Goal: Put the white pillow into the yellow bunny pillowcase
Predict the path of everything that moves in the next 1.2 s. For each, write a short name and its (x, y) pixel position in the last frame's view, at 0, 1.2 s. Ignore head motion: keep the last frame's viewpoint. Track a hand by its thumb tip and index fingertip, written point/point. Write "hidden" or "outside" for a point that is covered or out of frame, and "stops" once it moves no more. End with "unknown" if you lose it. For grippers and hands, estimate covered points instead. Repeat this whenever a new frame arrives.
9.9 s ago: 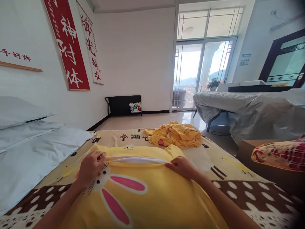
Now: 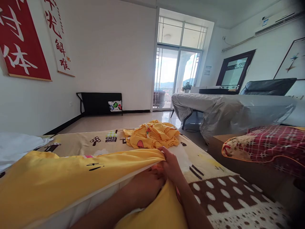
right hand: (163, 162)/(156, 154) (164, 165)/(158, 163)

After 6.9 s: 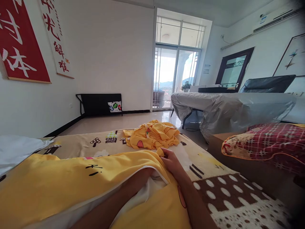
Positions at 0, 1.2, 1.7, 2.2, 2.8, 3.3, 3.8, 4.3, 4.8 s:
yellow bunny pillowcase: (91, 181) (90, 189) (57, 226) outside outside hidden hidden hidden hidden
white pillow: (100, 200) outside outside hidden hidden hidden hidden hidden hidden
right hand: (157, 158)/(160, 158) (162, 152)/(167, 155) (210, 89)/(211, 101) (263, 74)/(251, 96) (221, 86)/(221, 99) (199, 97)/(199, 112) unknown

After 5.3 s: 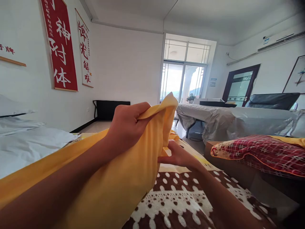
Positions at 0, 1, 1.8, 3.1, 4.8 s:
yellow bunny pillowcase: (105, 184) (118, 165) (126, 156) (122, 147) (117, 152)
left hand: (154, 110)/(135, 122) (163, 114)/(152, 119) (165, 121)/(154, 125) (187, 146)/(178, 145) (185, 159)/(187, 161)
right hand: (155, 157)/(154, 152) (152, 156)/(150, 153) (154, 155)/(154, 157) (169, 150)/(170, 158) (174, 159)/(175, 162)

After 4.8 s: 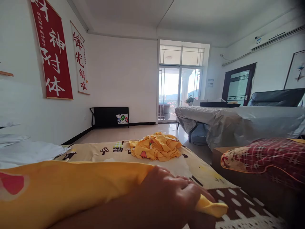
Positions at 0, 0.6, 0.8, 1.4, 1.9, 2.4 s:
yellow bunny pillowcase: (86, 188) (91, 184) (90, 184) (105, 197) (103, 194) (104, 190)
left hand: (192, 199)/(195, 202) (186, 177)/(173, 168) (181, 170)/(171, 175) (163, 144)/(155, 151) (152, 134)/(147, 139) (150, 132)/(144, 136)
right hand: (175, 191)/(177, 193) (182, 175)/(184, 187) (182, 172)/(183, 177) (152, 186)/(150, 174) (142, 186)/(144, 187) (145, 195)/(141, 184)

